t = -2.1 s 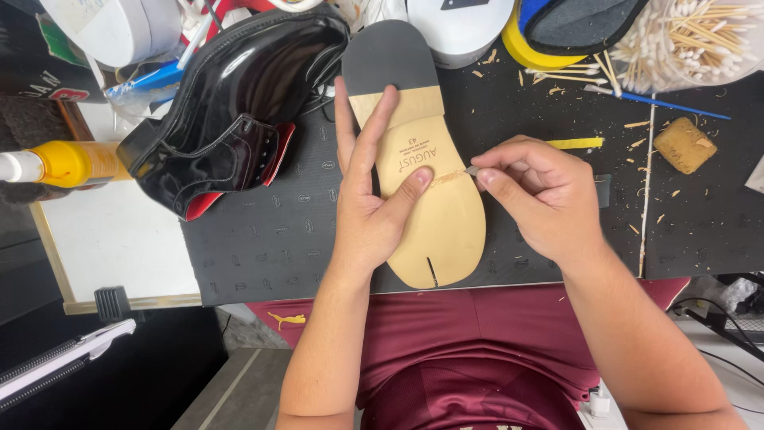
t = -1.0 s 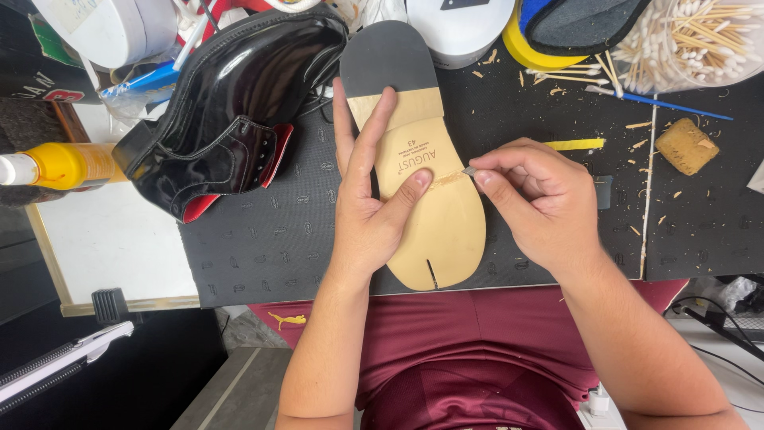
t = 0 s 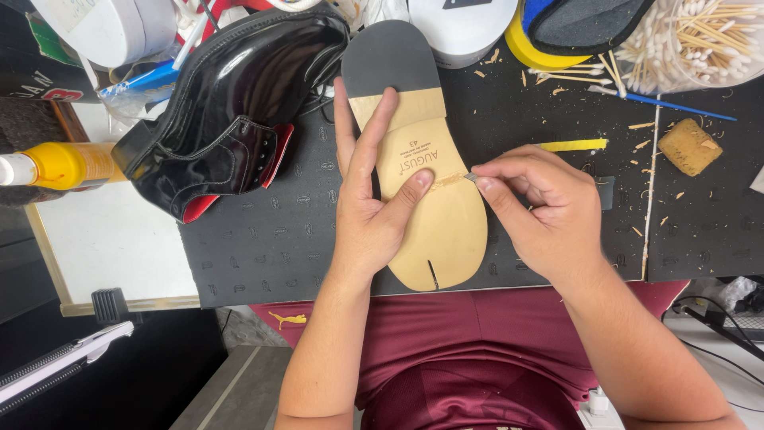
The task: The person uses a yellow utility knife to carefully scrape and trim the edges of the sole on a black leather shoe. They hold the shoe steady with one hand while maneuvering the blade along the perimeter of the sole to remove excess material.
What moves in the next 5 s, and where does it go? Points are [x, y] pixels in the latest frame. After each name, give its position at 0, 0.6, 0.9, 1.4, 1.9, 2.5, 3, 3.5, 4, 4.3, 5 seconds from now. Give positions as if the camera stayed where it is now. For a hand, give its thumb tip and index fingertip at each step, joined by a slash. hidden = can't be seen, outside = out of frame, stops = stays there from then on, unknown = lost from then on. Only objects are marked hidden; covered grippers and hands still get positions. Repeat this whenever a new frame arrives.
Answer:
black leather shoe with tan sole: [418, 161] [420, 160] [418, 160] [421, 161] [432, 165] [430, 172] [432, 175] [425, 171] [387, 232] [394, 239] [431, 225]
small metal blade piece: [470, 177] [471, 177] [475, 184] [507, 191] hidden hidden hidden [513, 191] hidden hidden hidden
left hand: [432, 168]/[396, 103] [432, 169]/[399, 105] [430, 167]/[396, 103] [478, 278]/[473, 235] [434, 172]/[359, 111] [428, 140]/[366, 8] [476, 173]/[322, 93] [486, 190]/[339, 119] [383, 273]/[429, 170] [374, 270]/[434, 188] [379, 311]/[253, 210]
right hand: [484, 180]/[478, 170] [483, 181]/[478, 169] [490, 188]/[485, 176] [519, 193]/[514, 183] [515, 198]/[512, 191] [517, 195]/[513, 190] [526, 194]/[521, 191] [520, 193]/[521, 185] [557, 191]/[559, 185] [511, 194]/[513, 190] [595, 173]/[594, 176]

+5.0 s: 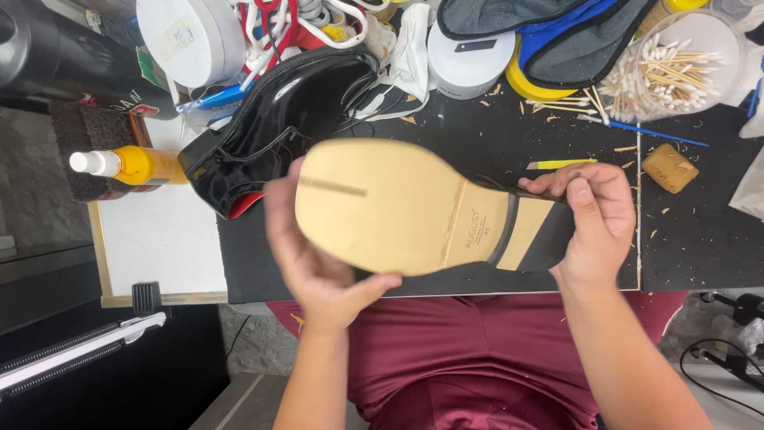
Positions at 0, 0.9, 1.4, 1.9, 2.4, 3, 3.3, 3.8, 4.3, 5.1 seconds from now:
black leather shoe with tan sole: [437, 217] [412, 133] [407, 140] [408, 140] [407, 141] [408, 142] [406, 143] [407, 143] stops
left hand: [390, 285]/[292, 195] [389, 147]/[372, 93] [379, 160]/[367, 103] [380, 158]/[368, 104] [379, 160]/[368, 105] [380, 160]/[368, 110] [380, 161]/[368, 110] [380, 161]/[367, 111] [382, 163]/[364, 110] [386, 164]/[366, 111]
right hand: [577, 181]/[576, 184] [470, 208]/[468, 193] [463, 211]/[462, 197] [466, 210]/[463, 195] [466, 212]/[464, 195] [466, 210]/[465, 195] [466, 210]/[465, 195] [466, 210]/[465, 195] [465, 208]/[462, 192] [463, 211]/[458, 192]

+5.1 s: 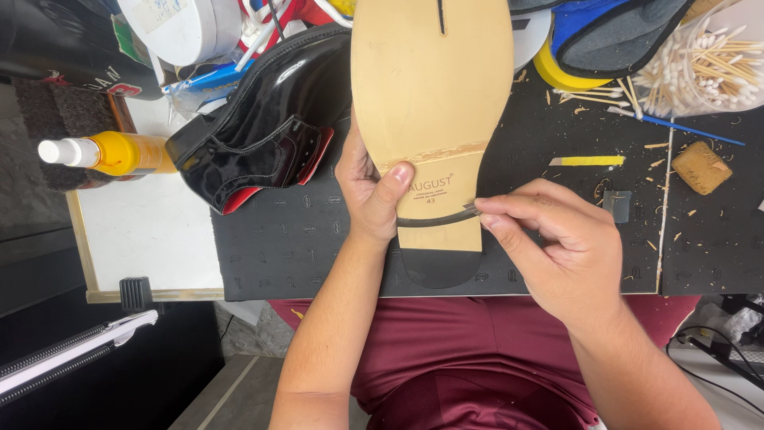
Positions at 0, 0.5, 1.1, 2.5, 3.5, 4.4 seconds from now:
black leather shoe with tan sole: [432, 143] [428, 142] [428, 140] [429, 140] [429, 141] [468, 136]
left hand: [404, 165]/[380, 99] [401, 162]/[374, 98] [402, 161]/[379, 97] [402, 160]/[374, 96] [403, 162]/[376, 97] [440, 168]/[392, 104]
right hand: [489, 220]/[485, 200] [497, 221]/[489, 202] [492, 218]/[480, 198] [493, 220]/[479, 200] [488, 219]/[474, 201] [584, 156]/[573, 162]

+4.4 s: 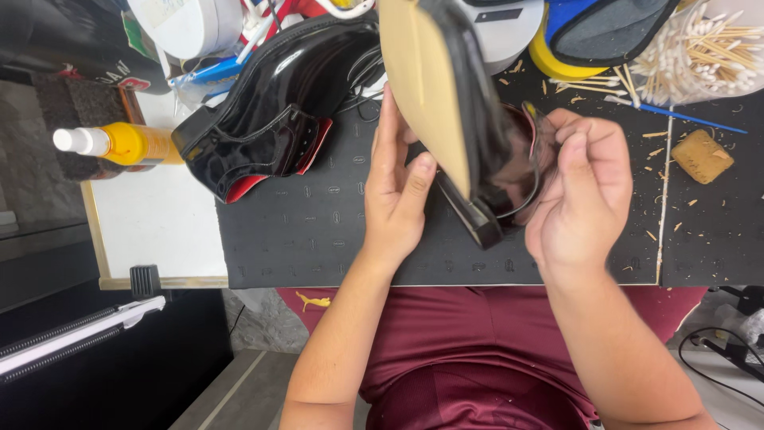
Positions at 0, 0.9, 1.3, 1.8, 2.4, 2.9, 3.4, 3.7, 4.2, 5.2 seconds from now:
black leather shoe with tan sole: [463, 119] [467, 117] [470, 114] [475, 111] [486, 136] [430, 143] [424, 130] stops
small metal blade piece: hidden hidden hidden hidden hidden [514, 159] [478, 190] [477, 190] [476, 188] [472, 185]
left hand: [435, 151]/[389, 90] [467, 214]/[466, 204] [468, 192]/[466, 190] [463, 189]/[462, 182] [450, 212]/[409, 119] [431, 169]/[425, 124] [415, 155]/[405, 110] stops
right hand: [576, 138]/[565, 144] [566, 117]/[558, 119] [557, 108]/[548, 113] [569, 105]/[559, 112] [530, 145]/[510, 122] [525, 166]/[521, 158] [497, 197]/[495, 183] [496, 195]/[492, 184] [498, 195]/[491, 182] [492, 197]/[484, 179]

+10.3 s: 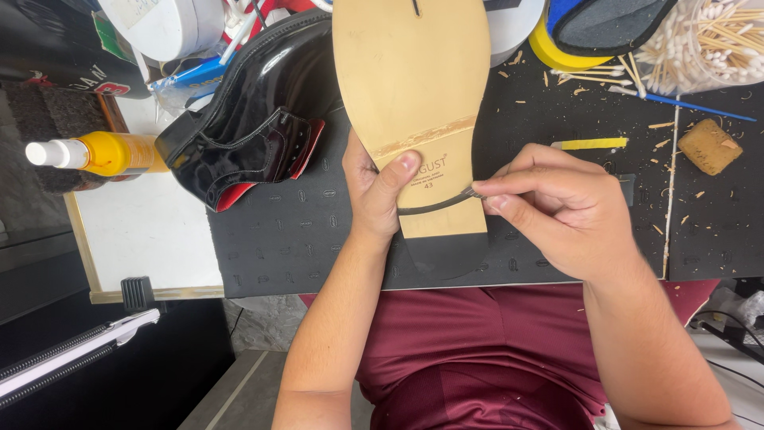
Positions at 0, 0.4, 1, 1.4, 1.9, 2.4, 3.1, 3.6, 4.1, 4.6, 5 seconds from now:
small metal blade piece: [469, 191] [463, 190] [463, 190] [469, 192] [464, 189] [499, 174] [492, 179] [505, 196] [498, 195] [490, 195] [484, 193]
left hand: [410, 155]/[402, 111] [412, 155]/[401, 113] [412, 154]/[401, 113] [414, 154]/[401, 109] [413, 154]/[402, 110] [407, 154]/[400, 105] [457, 232]/[456, 205] [476, 205]/[478, 188] [477, 201]/[471, 193] [499, 271]/[422, 191] [490, 259]/[406, 206]
right hand: [492, 201]/[481, 184] [490, 202]/[478, 180] [490, 201]/[477, 184] [489, 201]/[478, 184] [488, 202]/[478, 183] [512, 184]/[507, 156] [505, 184]/[503, 179] [521, 194]/[514, 182] [511, 198]/[504, 188] [508, 197]/[497, 185] [503, 198]/[491, 184]

